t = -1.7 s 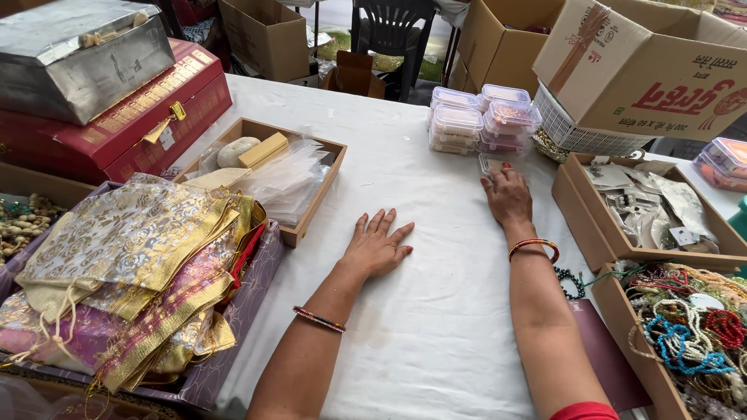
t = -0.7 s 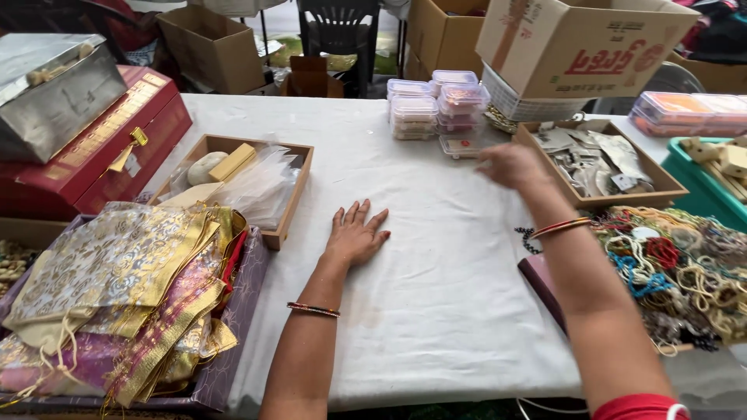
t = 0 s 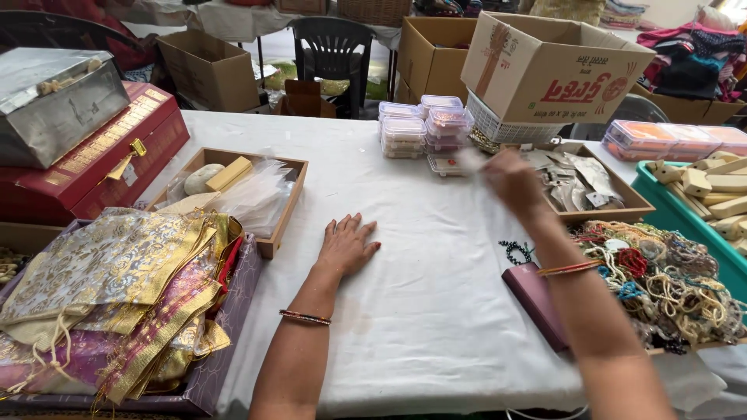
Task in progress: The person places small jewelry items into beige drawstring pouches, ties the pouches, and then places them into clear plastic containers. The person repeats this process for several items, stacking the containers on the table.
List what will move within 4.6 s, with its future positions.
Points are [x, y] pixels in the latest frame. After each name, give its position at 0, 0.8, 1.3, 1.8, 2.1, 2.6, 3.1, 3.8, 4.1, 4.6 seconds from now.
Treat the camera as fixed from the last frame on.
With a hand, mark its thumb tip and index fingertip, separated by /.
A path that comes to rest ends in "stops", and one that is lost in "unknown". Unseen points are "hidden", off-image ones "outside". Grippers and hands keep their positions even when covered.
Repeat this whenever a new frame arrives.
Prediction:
small clear packet of earrings on a white card: [475, 162] [397, 228] [391, 228] [396, 226] [402, 230] [391, 220] [399, 217] [404, 229] stops
left hand: [379, 243]/[373, 217] [388, 240]/[381, 222] [379, 215]/[383, 218] [385, 218]/[380, 203] [397, 236]/[386, 196] [390, 223]/[376, 190] [394, 226]/[399, 216] [404, 246]/[405, 207] [403, 246]/[407, 205] [394, 241]/[414, 211]
right hand: [490, 166]/[498, 171] [396, 239]/[401, 217] [401, 228]/[402, 227] [414, 212]/[414, 218] [418, 207]/[414, 219] [403, 225]/[399, 225] [407, 226]/[408, 214] [413, 215]/[409, 219] [426, 206]/[413, 218] [411, 228]/[402, 219]

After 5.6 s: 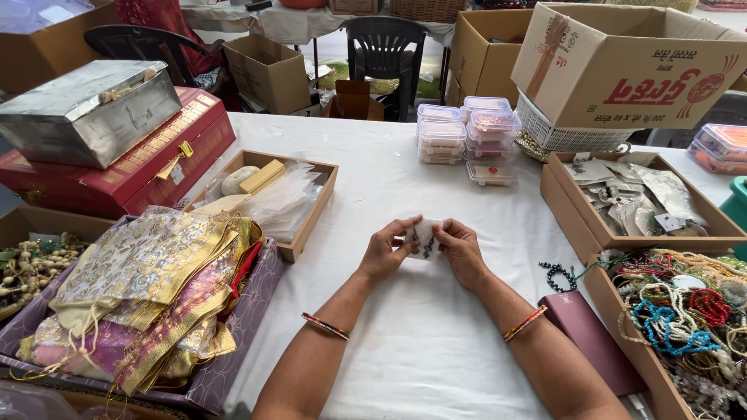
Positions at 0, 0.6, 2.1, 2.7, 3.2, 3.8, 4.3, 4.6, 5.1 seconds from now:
small clear packet of earrings on a white card: [425, 238] [423, 245] [417, 241] [423, 231] [422, 223] [434, 221] [433, 217] [443, 207] [423, 224]
left hand: [416, 243]/[420, 213] [423, 255]/[411, 212] [395, 215]/[392, 225] [407, 237]/[413, 226] [409, 242]/[414, 214] [416, 237]/[393, 197] [411, 225]/[406, 213] [391, 212]/[386, 206] [394, 201]/[389, 189]
right hand: [438, 224]/[435, 231] [437, 226]/[434, 228] [436, 227]/[435, 236] [439, 224]/[435, 224] [431, 240]/[431, 215] [446, 225]/[442, 218] [430, 231]/[435, 229] [442, 221]/[449, 219] [425, 232]/[432, 228]

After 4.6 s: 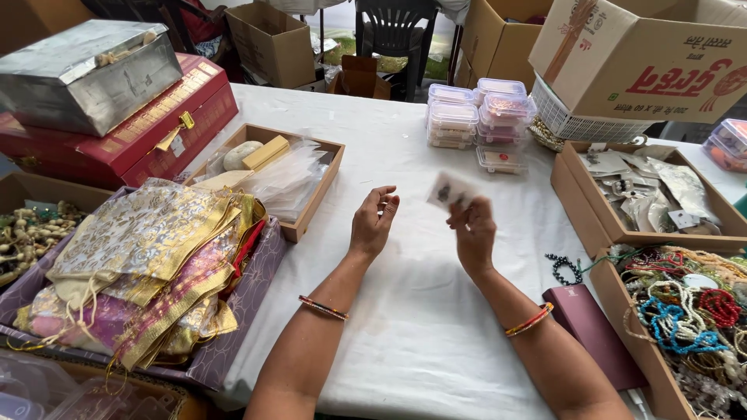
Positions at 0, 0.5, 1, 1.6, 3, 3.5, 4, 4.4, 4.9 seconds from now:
small clear packet of earrings on a white card: [452, 194] [430, 210] [424, 215] [425, 213] [425, 214] [436, 208] [445, 216] [432, 224] [423, 222]
beige drawstring pouch: [78, 288] [78, 288] [78, 288] [78, 288] [63, 115] [374, 212] [371, 211] stops
left hand: [399, 196]/[394, 189] [402, 185]/[399, 172] [142, 199]/[123, 179] [71, 268]/[88, 235] [32, 103]/[32, 89] [403, 250]/[404, 240] [410, 231]/[404, 228] [403, 228]/[405, 210] [401, 230]/[414, 209]
right hand: [450, 208]/[458, 206] [431, 218]/[439, 215] [423, 223]/[431, 219] [423, 222]/[431, 219] [425, 223]/[434, 220] [435, 218]/[441, 214] [452, 211]/[456, 209] [449, 224]/[453, 212] [425, 231]/[437, 227]

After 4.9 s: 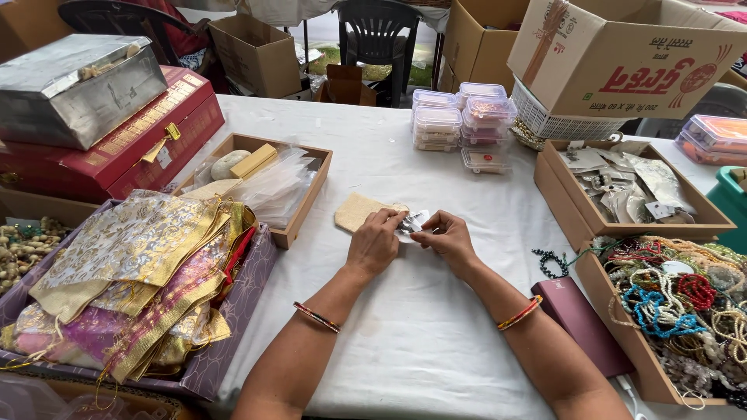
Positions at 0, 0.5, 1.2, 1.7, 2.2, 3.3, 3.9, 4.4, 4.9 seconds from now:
beige drawstring pouch: [360, 212] [363, 209] [392, 212] [392, 211] [390, 209] [396, 210] [412, 206] [412, 226] [412, 228]
left hand: [392, 233]/[402, 213] [395, 235]/[405, 211] [399, 231]/[416, 226] [393, 229]/[401, 217] [390, 232]/[394, 221] [391, 229]/[393, 223] [394, 223]/[394, 219] [399, 224]/[395, 204] [408, 233]/[405, 215]
right hand: [414, 233]/[426, 229] [414, 227]/[417, 228] [402, 246]/[407, 245] [398, 249]/[401, 243] [387, 259]/[395, 237] [389, 253]/[397, 236] [400, 239]/[402, 227] [419, 223]/[418, 214] [420, 220]/[414, 216]

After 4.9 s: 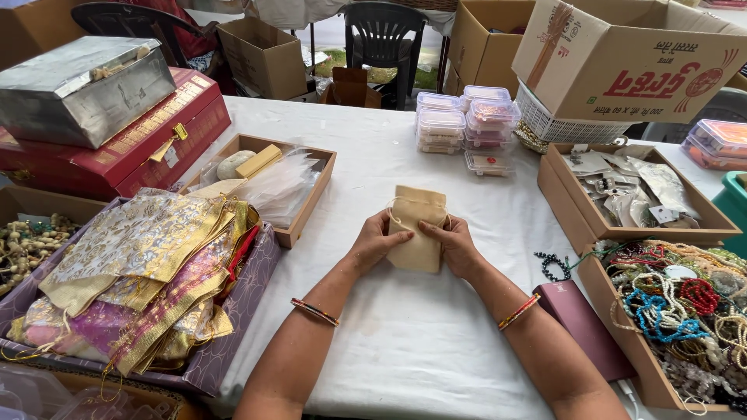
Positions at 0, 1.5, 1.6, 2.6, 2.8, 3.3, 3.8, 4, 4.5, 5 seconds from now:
beige drawstring pouch: [417, 230] [416, 251] stops
left hand: [413, 234]/[410, 217] [409, 225]/[414, 209] [409, 231]/[415, 205] [401, 227]/[394, 216] [401, 233]/[400, 222] [413, 229]/[411, 224] [407, 231]/[405, 224] [407, 234]/[405, 230] [405, 234]/[398, 228] [406, 226]/[402, 219]
right hand: [425, 222]/[419, 218] [419, 232]/[421, 227] [421, 229]/[421, 224] [422, 232]/[429, 219] [423, 226]/[427, 223] [422, 233]/[423, 220] [414, 230]/[409, 218] [413, 233]/[415, 213] [424, 226]/[425, 220] [415, 236]/[416, 216]

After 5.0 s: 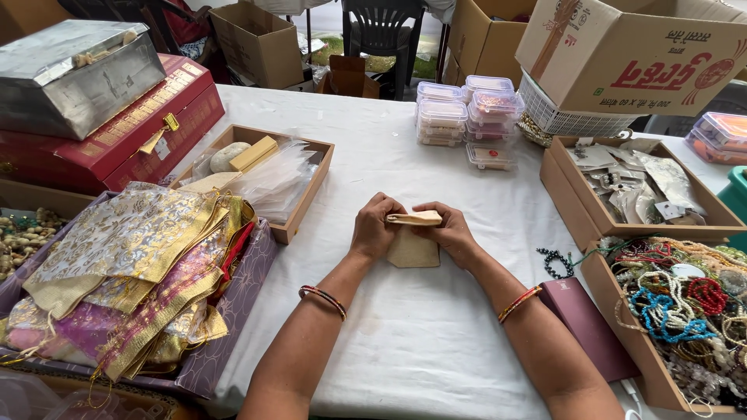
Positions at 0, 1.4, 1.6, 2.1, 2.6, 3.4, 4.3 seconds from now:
beige drawstring pouch: [413, 240] [412, 238] [413, 241] [412, 237] [412, 236] [411, 231] [416, 209]
left hand: [406, 218]/[402, 211] [411, 216]/[404, 204] [408, 216]/[404, 208] [403, 213]/[402, 208] [404, 221]/[403, 214] [400, 226]/[405, 221] [388, 201]/[390, 201]
right hand: [415, 228]/[416, 208] [420, 216]/[421, 206] [423, 212]/[421, 212] [424, 214]/[422, 206] [424, 221]/[421, 208] [433, 222]/[426, 225] [423, 216]/[426, 204]

